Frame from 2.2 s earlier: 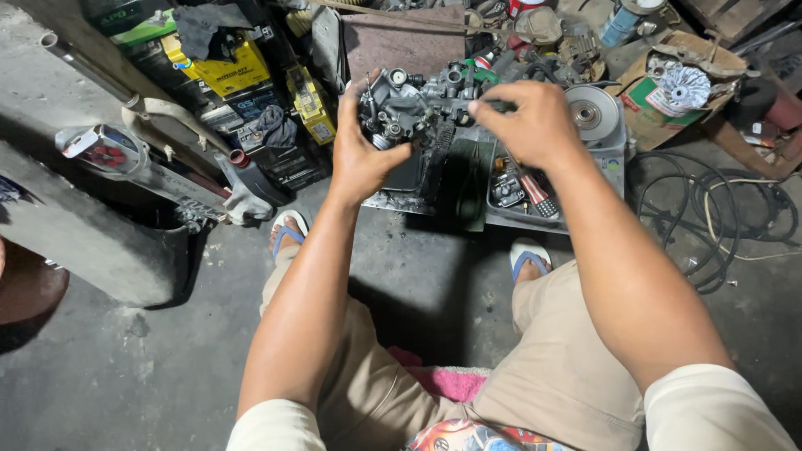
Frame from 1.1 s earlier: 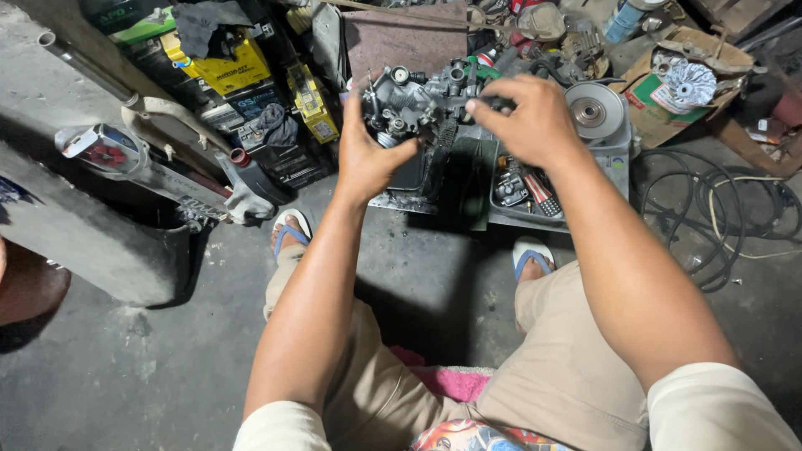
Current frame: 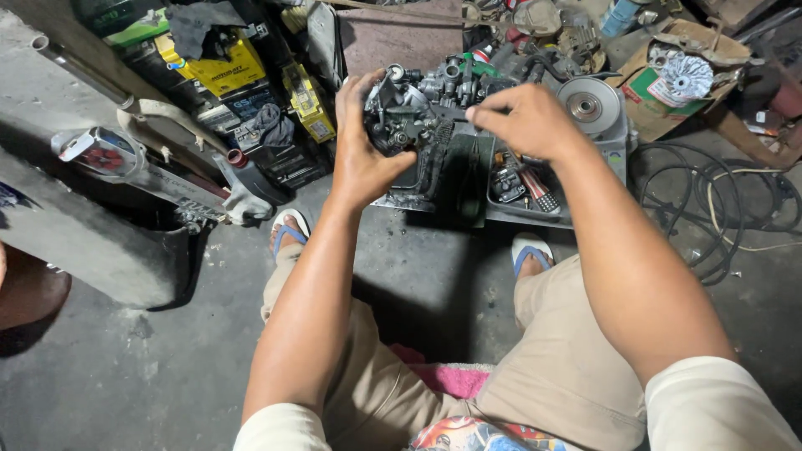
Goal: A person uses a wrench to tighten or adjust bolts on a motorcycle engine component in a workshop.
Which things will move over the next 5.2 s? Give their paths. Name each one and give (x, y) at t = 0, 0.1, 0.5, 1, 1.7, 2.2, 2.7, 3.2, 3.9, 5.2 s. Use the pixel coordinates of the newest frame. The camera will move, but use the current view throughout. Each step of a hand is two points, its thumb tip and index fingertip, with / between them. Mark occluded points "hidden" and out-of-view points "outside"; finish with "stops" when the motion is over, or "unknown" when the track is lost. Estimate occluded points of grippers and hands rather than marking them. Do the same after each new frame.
metal carburetor: (396, 115) (395, 115) (394, 116) (399, 118) (401, 117) (399, 117) (397, 115) (375, 113) stops
green-handled toothbrush: (461, 114) (474, 106) (479, 104) (479, 118) (481, 124) (473, 120) (457, 118) (482, 96) (475, 92) (451, 142)
left hand: (407, 153)/(382, 78) (402, 155)/(380, 78) (402, 153)/(384, 76) (406, 163)/(397, 78) (407, 164)/(398, 82) (410, 164)/(396, 81) (408, 156)/(390, 80) (394, 145)/(353, 68) (393, 146)/(359, 71) (366, 93)/(366, 107)
right hand: (466, 115)/(473, 113) (482, 106)/(490, 102) (486, 103)/(495, 99) (488, 119)/(492, 119) (488, 126)/(491, 123) (484, 120)/(488, 118) (470, 121)/(471, 116) (494, 97)/(500, 86) (490, 94)/(503, 77) (462, 151)/(463, 139)

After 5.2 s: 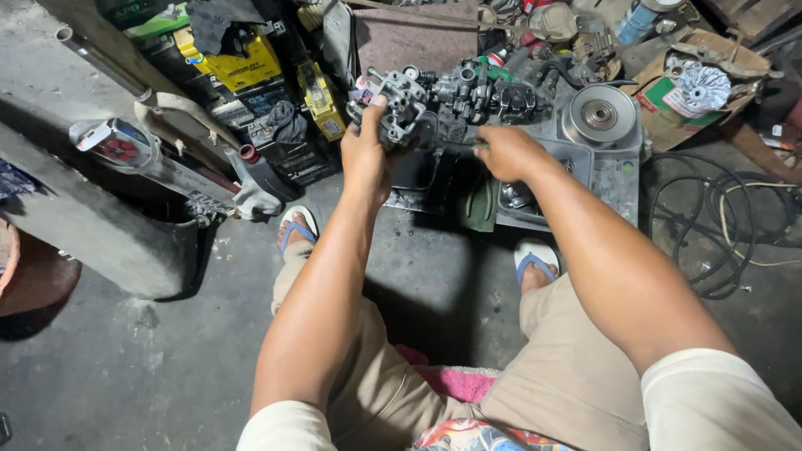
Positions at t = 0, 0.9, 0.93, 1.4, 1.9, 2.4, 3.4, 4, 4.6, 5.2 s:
metal carburetor: (392, 105) (379, 101) (378, 103) (373, 111) (376, 114) (378, 114) (387, 116) (380, 100) (393, 103) (395, 104)
green-handled toothbrush: (466, 143) (453, 141) (455, 140) (478, 110) (448, 97) (443, 99) (434, 104) (463, 77) (460, 81) (460, 89)
left hand: (386, 90)/(384, 105) (366, 92)/(384, 103) (364, 93)/(384, 104) (340, 101)/(383, 108) (342, 109)/(393, 119) (344, 113)/(397, 119) (352, 112)/(410, 121) (364, 101)/(374, 121) (408, 105)/(371, 115) (415, 106)/(378, 113)
right hand: (477, 152)/(478, 140) (463, 140)/(471, 143) (464, 138)/(473, 143) (484, 119)/(483, 115) (463, 100)/(480, 103) (460, 103)/(470, 108) (449, 109)/(465, 105) (479, 82)/(494, 100) (475, 88)/(488, 98) (474, 94)/(486, 92)

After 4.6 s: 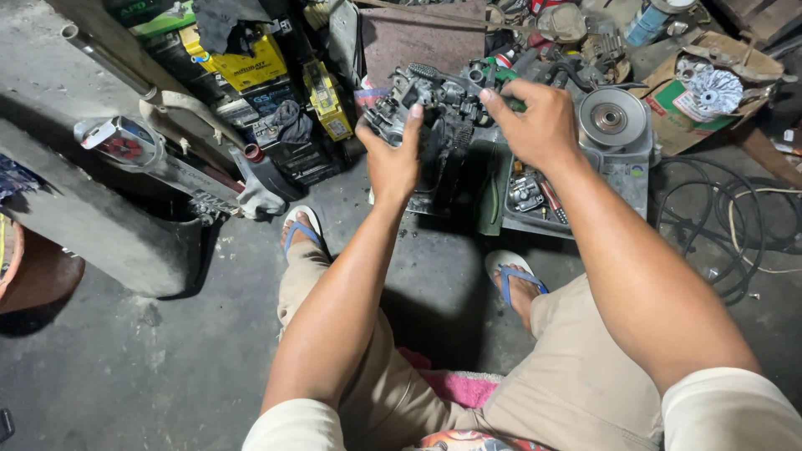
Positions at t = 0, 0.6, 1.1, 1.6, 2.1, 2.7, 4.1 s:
left hand: (416, 111)/(377, 119) (422, 111)/(384, 117) (420, 111)/(384, 119) (431, 118)/(381, 113) (424, 112)/(377, 114) stops

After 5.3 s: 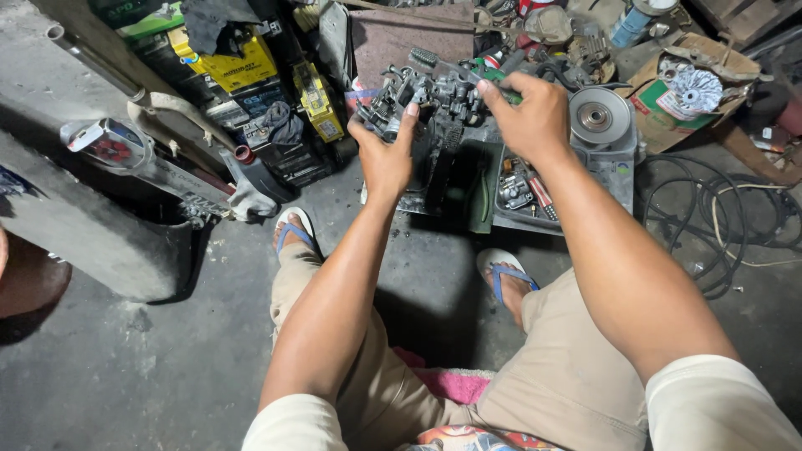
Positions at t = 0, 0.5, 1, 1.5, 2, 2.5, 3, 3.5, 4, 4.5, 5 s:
green-handled toothbrush: (466, 75) (465, 78) (462, 83) (460, 84) (460, 87) (461, 87) (468, 84) (466, 84) (459, 90) (471, 79) (467, 89)
right hand: (480, 83)/(494, 101) (480, 84)/(491, 92) (476, 88)/(496, 87) (476, 89)/(494, 87) (476, 91)/(494, 93) (476, 88)/(497, 104) (484, 87)/(510, 101) (482, 87)/(507, 98) (475, 93)/(494, 86) (487, 84)/(512, 98) (483, 92)/(505, 94)

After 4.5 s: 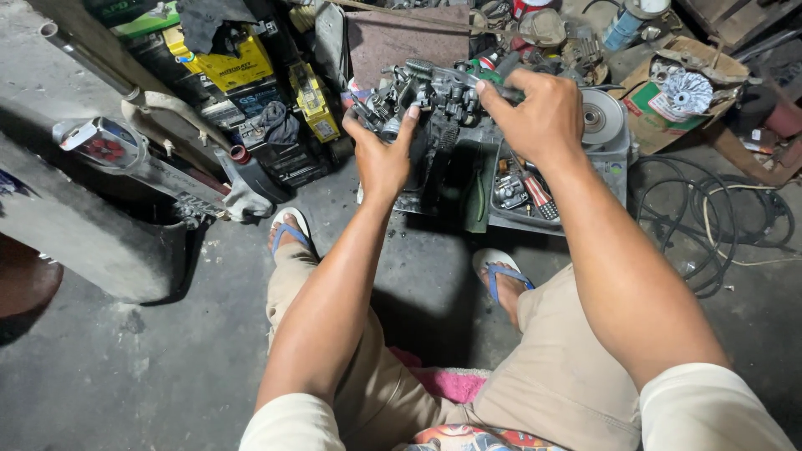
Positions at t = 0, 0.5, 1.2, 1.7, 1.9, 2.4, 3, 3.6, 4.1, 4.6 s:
left hand: (412, 111)/(363, 110) (411, 111)/(361, 109) (413, 110)/(363, 112) (413, 111)/(349, 97) (420, 115)/(355, 95) (413, 107)/(350, 95) (417, 109)/(352, 92) (416, 107)/(349, 91) (405, 101)/(344, 97) (413, 104)/(349, 89)
right hand: (482, 84)/(507, 98) (479, 92)/(500, 94) (482, 83)/(498, 91) (481, 90)/(507, 113) (475, 93)/(495, 95) (473, 94)/(488, 93) (472, 92)/(488, 93) (477, 96)/(490, 91) (471, 97)/(485, 95) (480, 91)/(492, 101)

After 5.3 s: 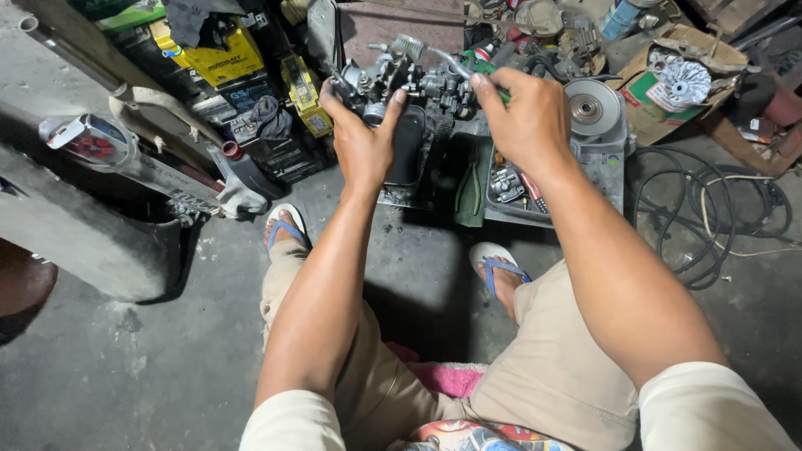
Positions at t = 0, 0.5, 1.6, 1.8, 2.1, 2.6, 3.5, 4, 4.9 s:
left hand: (398, 94)/(333, 81) (403, 99)/(335, 80) (393, 92)/(331, 84) (398, 94)/(333, 82) (406, 99)/(338, 77) (406, 101)/(333, 69) (387, 90)/(315, 69) (406, 98)/(335, 65) (399, 111)/(340, 72)
right hand: (475, 82)/(480, 93) (469, 84)/(478, 111) (468, 87)/(477, 82) (469, 86)/(476, 83) (466, 86)/(476, 75) (472, 86)/(479, 80) (465, 92)/(476, 79) (481, 73)/(484, 75) (482, 76)/(487, 86)

